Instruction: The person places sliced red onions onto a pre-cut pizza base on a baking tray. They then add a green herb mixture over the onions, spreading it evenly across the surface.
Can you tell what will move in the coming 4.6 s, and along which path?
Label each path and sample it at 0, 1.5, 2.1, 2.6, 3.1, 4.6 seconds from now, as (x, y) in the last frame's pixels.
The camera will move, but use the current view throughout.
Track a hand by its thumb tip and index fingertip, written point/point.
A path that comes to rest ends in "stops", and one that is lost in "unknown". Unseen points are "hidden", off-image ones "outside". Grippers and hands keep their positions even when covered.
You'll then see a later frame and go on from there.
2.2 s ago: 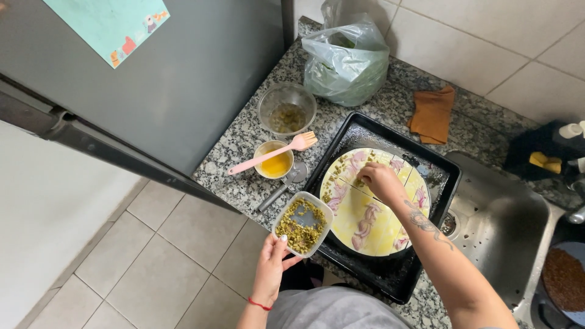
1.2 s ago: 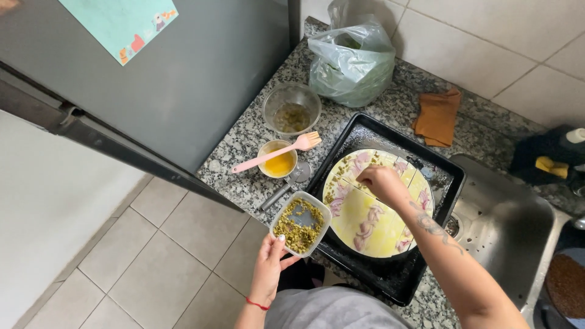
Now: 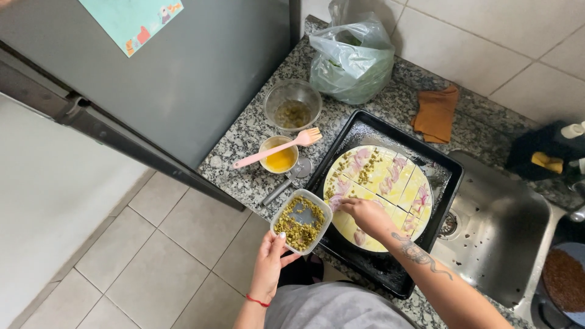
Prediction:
clear square plastic container of chopped green topping: (301, 221) (318, 212) (306, 214) (299, 219) stops
left hand: (282, 235)/(281, 247) (300, 227)/(298, 240) (290, 228)/(287, 239) (282, 232)/(280, 244) stops
right hand: (362, 212)/(340, 207) (310, 232)/(304, 226) (356, 185)/(354, 183) (352, 195)/(347, 195) (341, 225)/(336, 222) (363, 211)/(342, 199)

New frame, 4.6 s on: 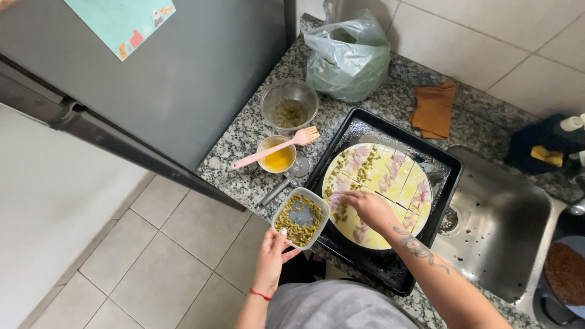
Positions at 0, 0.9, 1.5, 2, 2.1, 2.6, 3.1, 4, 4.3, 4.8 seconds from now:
clear square plastic container of chopped green topping: (300, 218) (328, 204) (350, 204) (365, 196) (361, 197) (326, 209) stops
left hand: (284, 231)/(283, 242) (311, 220)/(310, 229) (330, 217)/(331, 224) (348, 205)/(342, 214) (343, 206)/(339, 215) (307, 220)/(306, 229) stops
right hand: (362, 208)/(341, 197) (316, 224)/(306, 215) (336, 215)/(330, 210) (398, 180)/(397, 173) (415, 167)/(413, 159) (411, 160)/(405, 160) (413, 167)/(403, 167) (413, 180)/(397, 175) (403, 184)/(394, 177) (400, 187)/(393, 181)

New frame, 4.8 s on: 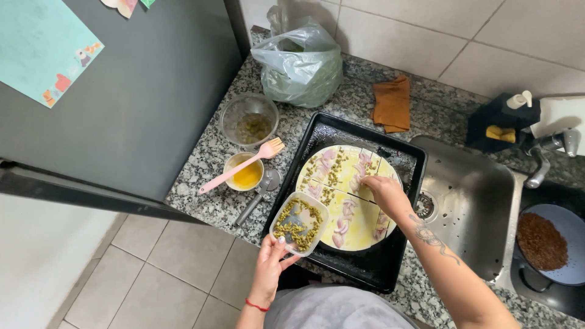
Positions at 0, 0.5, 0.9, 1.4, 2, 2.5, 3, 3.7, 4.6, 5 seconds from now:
clear square plastic container of chopped green topping: (298, 224) (300, 224) (300, 224) (300, 223) (305, 221) (321, 215) (321, 218) (308, 204) (257, 187) (254, 191)
left hand: (282, 238)/(281, 248) (282, 238)/(282, 247) (283, 239)/(282, 249) (283, 237)/(282, 247) (289, 235)/(288, 243) (304, 231)/(303, 238) (304, 233)/(306, 238) (290, 215)/(287, 222) (233, 195)/(230, 199) (229, 198)/(225, 203)
right hand: (368, 186)/(361, 180) (370, 196)/(360, 185) (376, 198)/(362, 190) (369, 193)/(366, 192) (374, 192)/(363, 173) (324, 237)/(310, 221) (324, 226)/(316, 227) (372, 201)/(372, 194) (360, 208)/(359, 202) (359, 216)/(359, 211)

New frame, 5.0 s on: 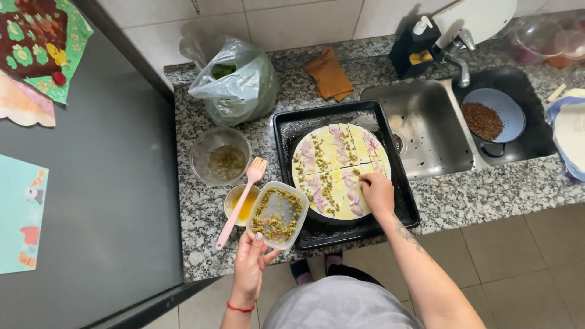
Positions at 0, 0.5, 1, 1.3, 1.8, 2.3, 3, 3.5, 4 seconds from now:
clear square plastic container of chopped green topping: (277, 216) (278, 221) (284, 219) (288, 217) (291, 211) (296, 203) (298, 203) (286, 210) (274, 220)
left hand: (260, 235)/(259, 242) (261, 241)/(261, 247) (266, 238)/(265, 246) (269, 236)/(270, 241) (274, 230)/(273, 238) (280, 223)/(280, 230) (283, 222)/(284, 229) (272, 232)/(273, 237) (261, 243)/(262, 249)
right hand: (364, 182)/(360, 178) (363, 182)/(358, 176) (366, 200)/(362, 194) (371, 205)/(365, 198) (376, 208)/(363, 196) (375, 198)/(363, 178) (370, 209)/(361, 194) (348, 191)/(344, 176) (336, 204)/(326, 188)

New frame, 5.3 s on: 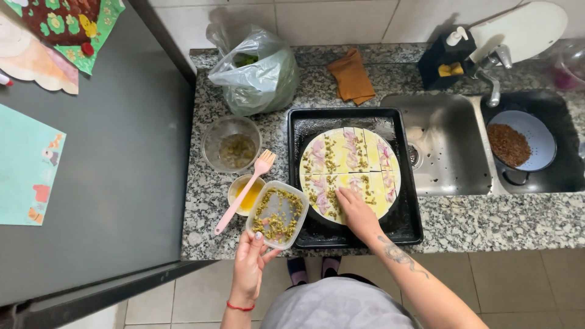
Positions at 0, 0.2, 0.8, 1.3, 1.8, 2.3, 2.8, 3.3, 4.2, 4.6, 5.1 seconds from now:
clear square plastic container of chopped green topping: (277, 215) (276, 215) (276, 217) (278, 215) (285, 212) (324, 208) (284, 211) (270, 216) (270, 217) (273, 216) (279, 214)
left hand: (260, 235)/(261, 239) (259, 236)/(260, 242) (258, 237)/(262, 233) (260, 235)/(261, 240) (268, 229)/(269, 235) (303, 222)/(302, 229) (267, 229)/(267, 235) (256, 236)/(257, 236) (255, 237)/(257, 239) (256, 235)/(260, 224) (263, 233)/(261, 238)
right hand: (352, 210)/(338, 190) (351, 219)/(339, 204) (336, 210)/(331, 203) (334, 205)/(332, 209) (363, 196)/(365, 191) (338, 220)/(315, 209) (337, 233)/(318, 229) (336, 213)/(329, 197) (337, 203)/(332, 183) (341, 235)/(332, 215) (335, 226)/(335, 202)

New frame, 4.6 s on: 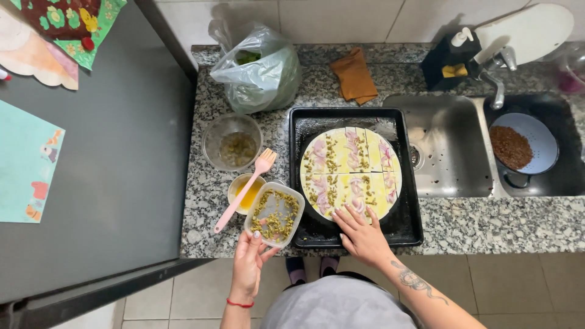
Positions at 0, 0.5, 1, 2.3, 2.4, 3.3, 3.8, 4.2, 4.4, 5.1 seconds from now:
clear square plastic container of chopped green topping: (274, 215) (280, 213) (277, 214) (268, 201) (269, 201) (279, 204) (271, 213) (271, 208) (273, 206) (267, 208)
left hand: (257, 234)/(261, 223) (263, 232)/(262, 237) (259, 233)/(263, 229) (254, 223)/(258, 222) (254, 221)/(258, 217) (261, 222)/(264, 222) (254, 232)/(258, 224) (255, 229)/(260, 224) (259, 226)/(259, 215) (253, 230)/(256, 224)
right hand: (342, 235)/(333, 215) (336, 226)/(337, 201) (332, 223)/(334, 198) (331, 150)/(339, 130) (349, 153)/(358, 135) (373, 200)/(371, 180) (364, 180)/(366, 161) (361, 170)/(362, 152) (361, 162)/(361, 144) (366, 140)/(366, 144)

